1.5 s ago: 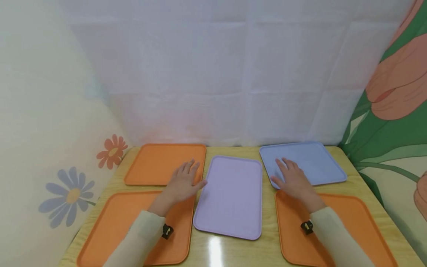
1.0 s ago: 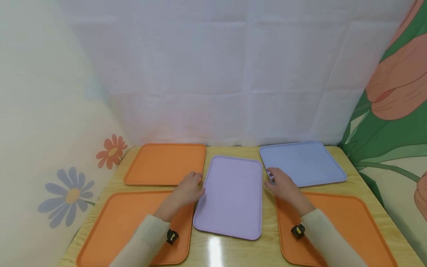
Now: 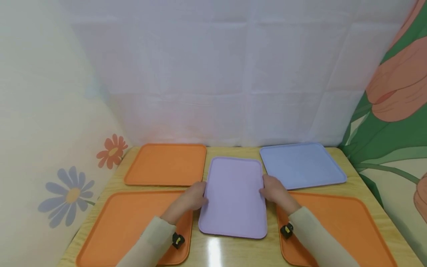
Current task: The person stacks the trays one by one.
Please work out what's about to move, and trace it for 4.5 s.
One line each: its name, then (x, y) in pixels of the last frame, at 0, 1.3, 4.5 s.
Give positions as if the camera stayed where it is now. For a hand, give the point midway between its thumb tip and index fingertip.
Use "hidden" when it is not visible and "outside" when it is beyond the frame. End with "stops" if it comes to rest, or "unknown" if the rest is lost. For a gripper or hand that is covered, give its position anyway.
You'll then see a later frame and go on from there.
purple tray: (234, 196) (241, 219) (241, 219)
orange tray: (330, 228) (330, 228) (287, 189)
right hand: (248, 185) (298, 190) (322, 175)

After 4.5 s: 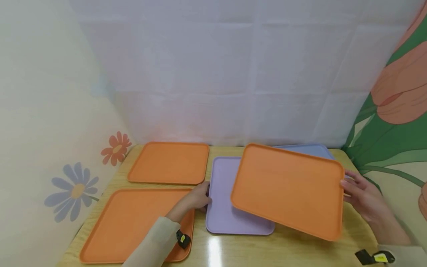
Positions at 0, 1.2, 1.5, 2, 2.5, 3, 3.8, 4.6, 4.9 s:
orange tray: (289, 189) (254, 177) (250, 171) (244, 165) (240, 163) (237, 169) (246, 191) (243, 188) (241, 187)
left hand: (199, 192) (187, 167) (187, 168) (198, 172) (196, 171) (191, 170) (199, 177) (198, 172) (199, 171)
right hand: (325, 176) (287, 169) (282, 168) (273, 170) (268, 174) (266, 173) (261, 177) (257, 178) (256, 178)

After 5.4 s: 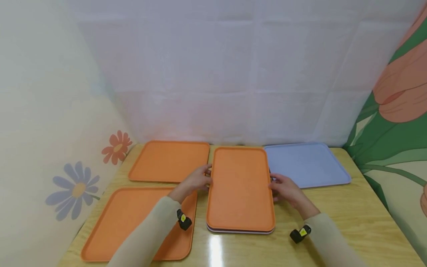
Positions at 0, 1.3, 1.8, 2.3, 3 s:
left hand: (199, 172) (198, 176) (195, 174) (166, 175) (121, 183)
right hand: (254, 179) (253, 182) (253, 185) (253, 188) (253, 189)

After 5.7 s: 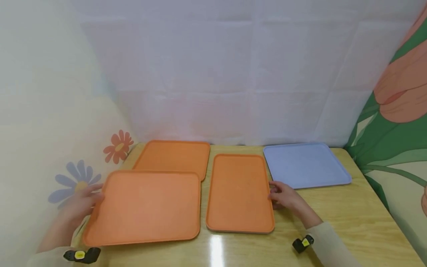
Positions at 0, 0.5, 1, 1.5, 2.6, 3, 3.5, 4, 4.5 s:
orange tray: (148, 206) (162, 190) (176, 174) (194, 169) (216, 167) (221, 168) (224, 169) (231, 175) (233, 185)
right hand: (254, 188) (257, 185) (252, 182) (240, 181) (235, 174) (237, 172) (240, 173) (249, 173) (252, 176)

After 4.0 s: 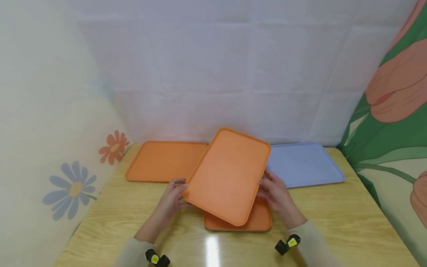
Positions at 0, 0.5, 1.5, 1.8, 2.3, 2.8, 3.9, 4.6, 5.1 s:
orange tray: (228, 175) (231, 185) (235, 186) (235, 184) (236, 182) (237, 183) (238, 189) stops
left hand: (173, 181) (184, 174) (193, 175) (193, 172) (194, 170) (196, 171) (196, 177) stops
right hand: (246, 172) (249, 175) (250, 174) (250, 173) (249, 170) (249, 172) (250, 178) (267, 173) (296, 172)

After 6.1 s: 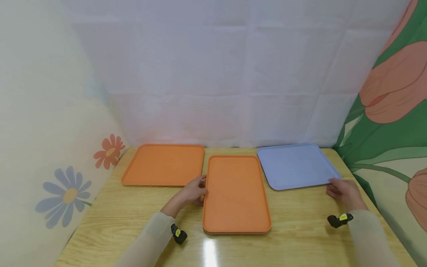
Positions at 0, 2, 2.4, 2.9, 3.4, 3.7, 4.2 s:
blue tray: (298, 166) (304, 167) (306, 167) (308, 167) (308, 167) (303, 168) (289, 172)
right hand: (313, 180) (317, 173) (319, 176) (323, 175) (328, 174) (324, 172) (312, 172)

